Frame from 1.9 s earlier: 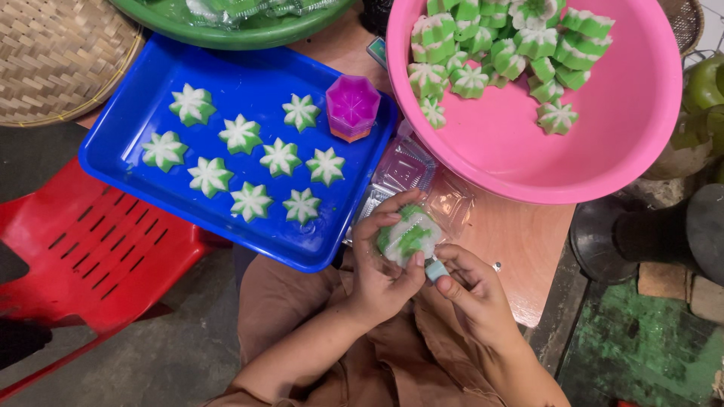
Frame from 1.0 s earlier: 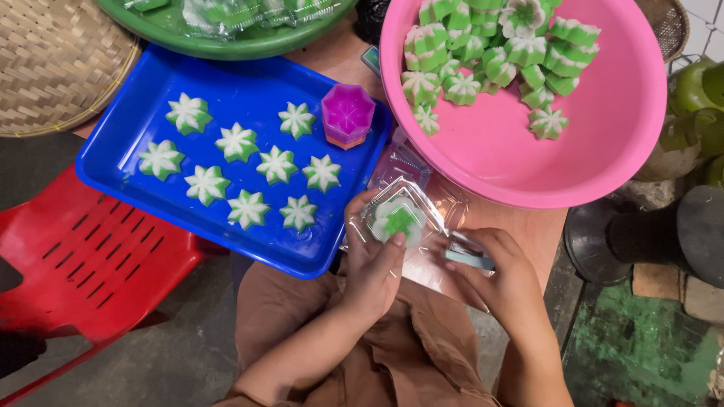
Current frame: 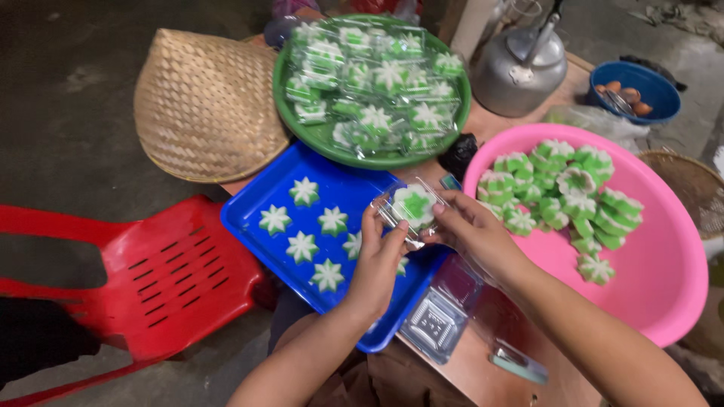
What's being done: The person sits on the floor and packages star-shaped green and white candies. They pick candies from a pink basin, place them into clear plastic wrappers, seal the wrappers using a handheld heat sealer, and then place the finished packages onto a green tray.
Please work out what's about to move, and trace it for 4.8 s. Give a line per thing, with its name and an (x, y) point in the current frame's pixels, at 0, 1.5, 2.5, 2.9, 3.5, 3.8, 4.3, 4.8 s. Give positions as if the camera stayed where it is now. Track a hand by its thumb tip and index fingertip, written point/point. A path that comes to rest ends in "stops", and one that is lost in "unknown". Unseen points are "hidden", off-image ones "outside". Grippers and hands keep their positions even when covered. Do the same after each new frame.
clear plastic box with a green and white candy: (412, 206) (382, 33) stops
clear plastic clamshell box: hidden hidden (483, 313) (444, 290) (456, 323) (461, 320) (464, 320) (518, 294)
left hand: (401, 224)/(392, 196) (435, 213)/(435, 177) (454, 341)/(461, 325) (449, 334)/(423, 303) (448, 342)/(444, 294) (448, 341)/(450, 295) (453, 345)/(448, 292) (395, 303)/(368, 265)
right hand: (440, 208)/(425, 199) (430, 71)/(430, 53) (470, 323)/(474, 313) (459, 340)/(464, 327) (455, 322)/(456, 315) (461, 326)/(462, 315) (468, 325)/(460, 315) (534, 316)/(529, 315)

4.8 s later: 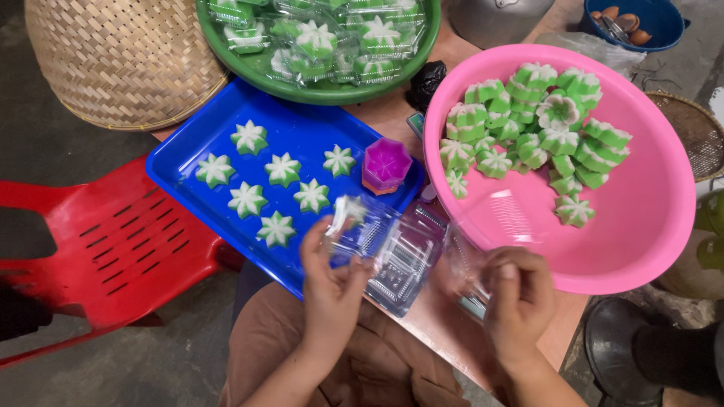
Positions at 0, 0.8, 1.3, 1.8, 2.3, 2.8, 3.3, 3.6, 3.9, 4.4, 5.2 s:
clear plastic clamshell box: (489, 243) (441, 254) (406, 263) (495, 248) (503, 239) (482, 229) (455, 207) (451, 209) (449, 210) (450, 215) (433, 223)
clear plastic clamshell box: (368, 232) (398, 266) (398, 266) (398, 266) (398, 266) (398, 266) hidden hidden hidden hidden hidden
green and white star candy: (608, 135) (608, 135) (608, 135) (621, 142) (606, 136) (574, 176) (535, 193) (510, 224) stops
green and white star candy: (493, 163) (493, 163) (493, 163) (493, 163) (493, 163) (493, 163) (493, 163) (493, 163) (498, 160) (501, 155) (500, 196)
left hand: (358, 259)/(328, 220) (360, 286)/(339, 239) (376, 243)/(402, 211) (493, 233)/(488, 188) (509, 229)/(508, 185) (487, 214)/(482, 169) (453, 200)/(445, 161) (452, 202)/(444, 163) (450, 204)/(443, 164) (448, 206)/(445, 168) (427, 212)/(427, 178)
right hand: (504, 266)/(499, 265) (450, 283)/(455, 274) (446, 298)/(441, 279) (607, 158)/(631, 125) (597, 140)/(605, 122) (584, 169)/(573, 152) (520, 202)/(525, 180) (513, 190)/(518, 160) (497, 181)/(503, 147) (506, 172)/(507, 146) (532, 205)/(519, 173)

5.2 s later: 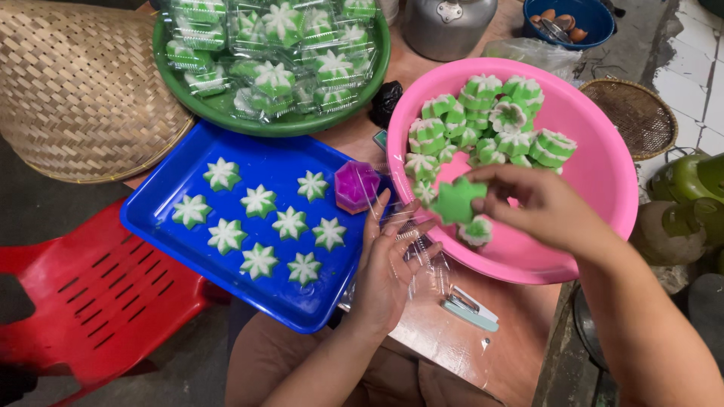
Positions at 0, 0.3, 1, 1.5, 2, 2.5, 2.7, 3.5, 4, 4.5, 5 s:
small light-blue stapler: (471, 309) (471, 309) (471, 309) (468, 306) (466, 303) (460, 318) (443, 320) (438, 310) (469, 310) (493, 307) (476, 308)
clear plastic clamshell box: (398, 235) (400, 242) (418, 271) (410, 276) (402, 264) (399, 265) (399, 266) (407, 276) (406, 266) (406, 258) (354, 203)
green and white star candy: (457, 201) (412, 241) (421, 281) (407, 270) (402, 263) (397, 263) (399, 264) (407, 273) (406, 264) (404, 257) (351, 202)
left hand: (390, 225)/(388, 192) (387, 231)/(391, 194) (370, 236)/(433, 225) (385, 261)/(389, 221) (405, 285)/(380, 240) (411, 292)/(377, 238) (412, 292)/(379, 240) (422, 305)/(401, 255) (417, 291)/(396, 246) (402, 280)/(390, 239) (360, 221)/(346, 184)
right hand: (486, 206)/(472, 178) (440, 273)/(425, 227) (498, 222)/(455, 198) (435, 300)/(448, 255) (458, 318)/(472, 283) (463, 341)/(458, 311) (449, 337)/(439, 307) (444, 321)/(436, 306) (460, 324)/(468, 301) (481, 309)/(494, 279) (386, 208)/(377, 187)

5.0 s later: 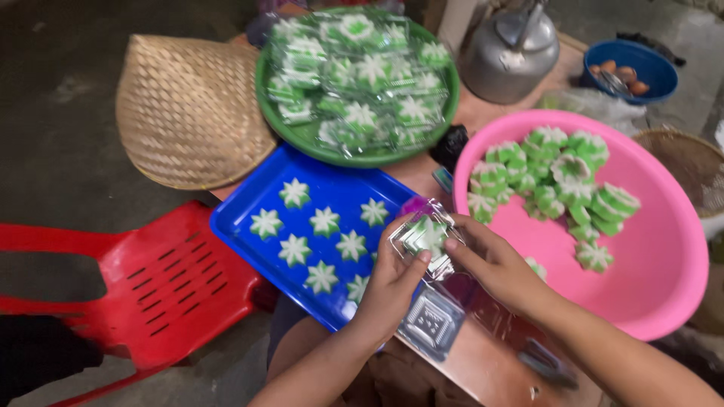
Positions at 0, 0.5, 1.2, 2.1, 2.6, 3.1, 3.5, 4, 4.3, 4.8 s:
clear plastic clamshell box: (427, 237) (333, 147) (310, 128) (307, 124) (307, 124) (307, 124) (307, 124) hidden hidden hidden
clear plastic clamshell box: (432, 321) (432, 321) (432, 321) (432, 321) (432, 321) (449, 313) (452, 322) (456, 325) stops
green and white star candy: (425, 236) (331, 147) (310, 127) (307, 124) (307, 124) (307, 124) (307, 124) hidden hidden hidden
left hand: (427, 254)/(414, 217) (335, 170)/(307, 140) (316, 143)/(292, 127) (322, 169)/(285, 150) (427, 278)/(430, 250) (430, 304)/(427, 270) (458, 339)/(445, 278) stops
right hand: (450, 244)/(440, 222) (355, 154)/(354, 133) (366, 147)/(358, 118) (415, 199)/(406, 176) (482, 306)/(486, 291) (465, 296)/(470, 288) (462, 352)/(459, 330) (472, 356)/(463, 336) (473, 347)/(461, 336) (474, 347)/(462, 336)

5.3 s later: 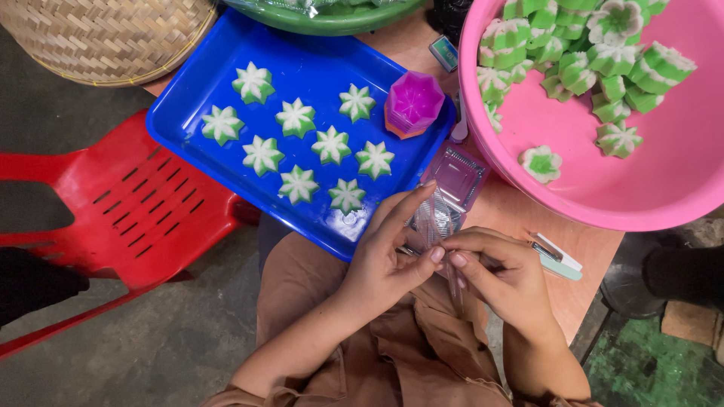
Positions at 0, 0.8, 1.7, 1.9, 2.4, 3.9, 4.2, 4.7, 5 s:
clear plastic clamshell box: (439, 235) (437, 236) (436, 235) (436, 234) (434, 230) (462, 247) (456, 233) (488, 158) (488, 153)
left hand: (441, 250)/(432, 184) (441, 252)/(430, 185) (438, 250)/(431, 186) (438, 250)/(428, 185) (442, 250)/(428, 181) (441, 226)/(445, 176) (425, 247)/(436, 179) (471, 167)/(462, 112) (466, 158)/(460, 107)
right hand: (456, 256)/(443, 245) (455, 255)/(442, 245) (452, 257)/(441, 243) (452, 256)/(442, 242) (443, 251)/(441, 239) (508, 269)/(505, 247) (620, 171)/(626, 141) (605, 33)/outside (554, 11)/outside

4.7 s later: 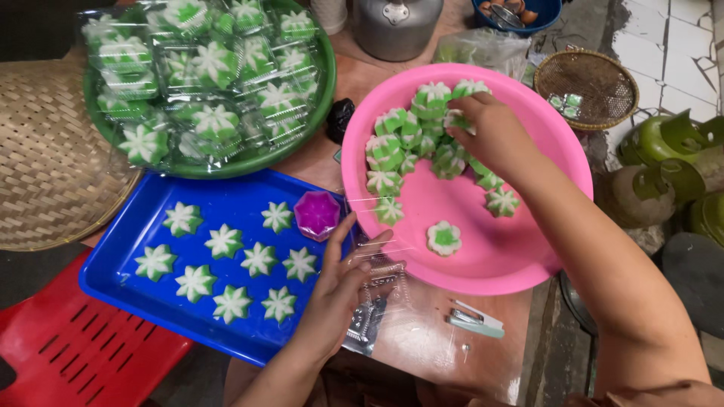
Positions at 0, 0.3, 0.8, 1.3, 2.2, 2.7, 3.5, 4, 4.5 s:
small light-blue stapler: (476, 320) (476, 320) (476, 320) (476, 320) (476, 320) (461, 309) (408, 339) stops
clear plastic clamshell box: (371, 258) (373, 252) (366, 250) (363, 251) (388, 306) (380, 307) (367, 302) (371, 300) (375, 300)
green and white star candy: (391, 122) (389, 123) (394, 115) (366, 274) (386, 326) (373, 316) (354, 314) (359, 312) (364, 309)
left hand: (365, 264)/(354, 217) (362, 256)/(352, 212) (355, 256)/(344, 212) (349, 281)/(333, 223) (349, 285)/(374, 271) (382, 329)/(370, 291) (377, 327)/(362, 297) (383, 326)/(370, 301) (386, 322)/(373, 288)
right hand: (451, 133)/(449, 109) (411, 123)/(387, 108) (401, 129)/(395, 103) (408, 279)/(380, 248) (463, 323)/(455, 297) (453, 326)/(455, 292) (412, 344)/(398, 314) (412, 337)/(401, 313) (410, 333)/(396, 318)

